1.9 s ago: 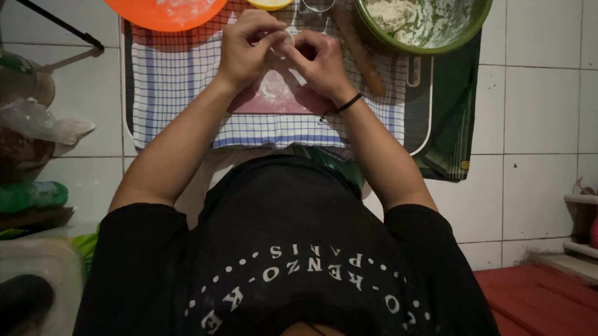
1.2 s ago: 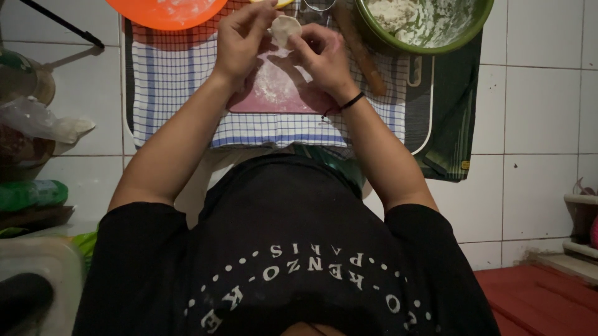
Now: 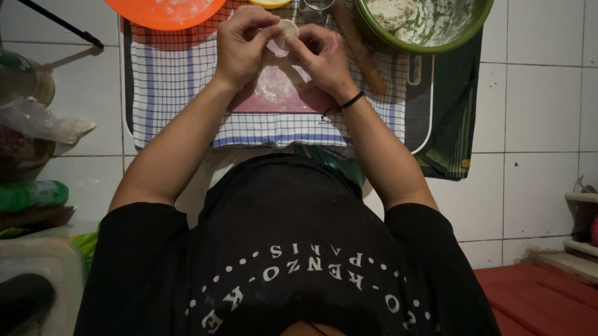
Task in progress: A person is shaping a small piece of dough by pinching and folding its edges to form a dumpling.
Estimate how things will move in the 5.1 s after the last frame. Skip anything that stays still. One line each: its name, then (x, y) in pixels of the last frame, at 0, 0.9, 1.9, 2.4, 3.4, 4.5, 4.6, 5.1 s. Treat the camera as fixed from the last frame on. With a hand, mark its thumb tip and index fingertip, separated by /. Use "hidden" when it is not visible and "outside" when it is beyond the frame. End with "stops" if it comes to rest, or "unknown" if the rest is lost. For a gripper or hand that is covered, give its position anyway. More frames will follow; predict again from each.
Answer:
left hand: (278, 29)/(278, 24) (279, 30)/(281, 15) (283, 34)/(281, 26) (284, 31)/(285, 29) (284, 31)/(285, 28) (285, 32)/(285, 30) (285, 32)/(284, 34) (289, 42)/(288, 45)
right hand: (286, 43)/(286, 44) (287, 44)/(285, 43) (285, 46)/(284, 45) (284, 44)/(284, 47) (284, 45)/(284, 46) (286, 45)/(286, 48) (286, 45)/(285, 48) (288, 52)/(293, 57)

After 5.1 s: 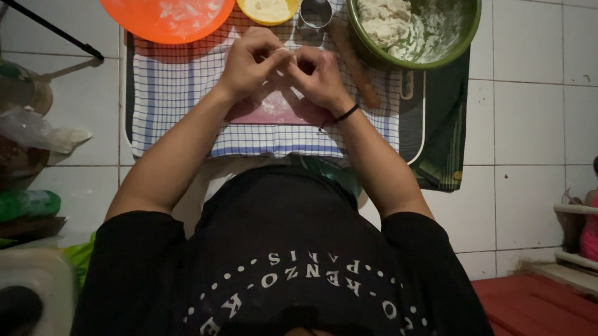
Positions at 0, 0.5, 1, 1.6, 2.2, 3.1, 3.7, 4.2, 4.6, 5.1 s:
left hand: (286, 56)/(285, 59) (284, 48)/(284, 49) (280, 47)/(280, 46) (283, 49)/(283, 45) (284, 57)/(283, 58) (283, 54)/(281, 49) (282, 43)/(279, 43) (286, 52)/(279, 56) (287, 54)/(287, 54) (287, 58)/(287, 55)

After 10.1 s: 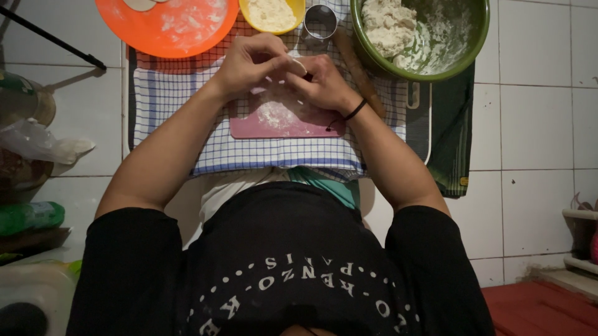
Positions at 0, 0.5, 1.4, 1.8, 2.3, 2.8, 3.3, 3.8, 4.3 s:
small round dough wrapper: (294, 66) (291, 66) (290, 67) (289, 67) (284, 69) (284, 72) stops
left hand: (288, 64)/(285, 66) (286, 61)/(286, 59) (288, 64)/(284, 61) (287, 61)/(290, 57) stops
right hand: (288, 78)/(294, 86) (284, 80)/(287, 87) (284, 81)/(292, 86) (286, 74)/(299, 87) (288, 68)/(288, 81) (288, 70)/(290, 83) (283, 77)/(282, 83) (282, 80)/(288, 86) (282, 80)/(283, 84)

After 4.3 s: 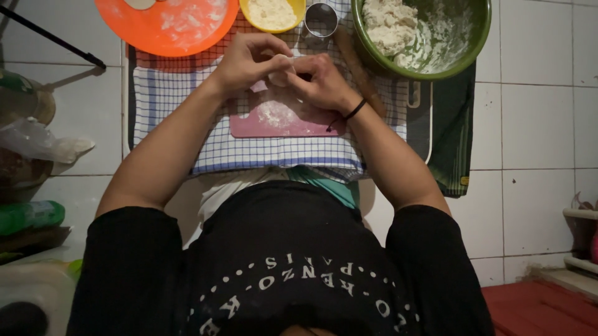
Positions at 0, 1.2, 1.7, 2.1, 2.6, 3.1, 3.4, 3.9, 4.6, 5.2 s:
small round dough wrapper: (282, 73) (280, 68) (279, 71) (282, 66) (278, 58) (281, 58) (286, 56) stops
left hand: (287, 64)/(289, 55) (285, 71)/(288, 60) (288, 70)/(287, 64) (284, 57)/(285, 52) (282, 51)/(282, 51) (285, 55)/(284, 57) (282, 46)/(288, 50) (286, 60)/(285, 61) (286, 74)/(289, 57) (286, 65)/(288, 59)
right hand: (282, 78)/(282, 83) (284, 81)/(289, 82) (285, 82)/(291, 82) (283, 76)/(288, 80) (281, 77)/(283, 78) (282, 78)/(287, 84) (287, 70)/(292, 83) (294, 57)/(289, 71) (295, 58)/(291, 70) (295, 56)/(293, 73)

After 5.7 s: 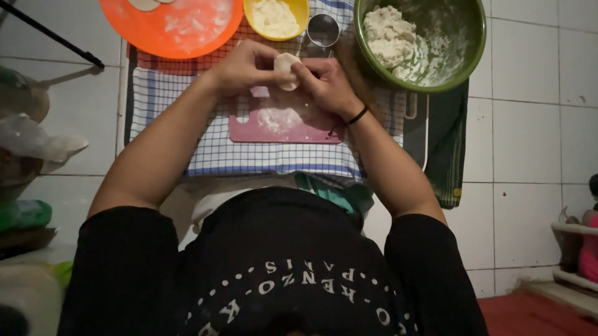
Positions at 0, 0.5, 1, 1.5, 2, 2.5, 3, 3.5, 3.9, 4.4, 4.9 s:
small round dough wrapper: (287, 70) (292, 71) (294, 71) (293, 72) (291, 67) (291, 70) (289, 62) (287, 65) (290, 62) stops
left hand: (286, 82)/(294, 71) (286, 78)/(278, 82) (288, 79)/(282, 88) (288, 68)/(282, 78) (287, 64)/(285, 66) (288, 64)/(291, 65) (286, 68)/(285, 60) (284, 64)/(283, 60) (283, 59)/(285, 57) (284, 59)/(288, 57) (286, 64)/(287, 55)
right hand: (296, 69)/(300, 86) (299, 66)/(299, 82) (299, 66)/(297, 78) (297, 68)/(296, 75) (294, 70)/(296, 70) (295, 71)/(297, 71) (296, 65)/(292, 60) (289, 84)/(285, 55) (289, 85)/(287, 56) (291, 69)/(288, 59) (293, 64)/(291, 63)

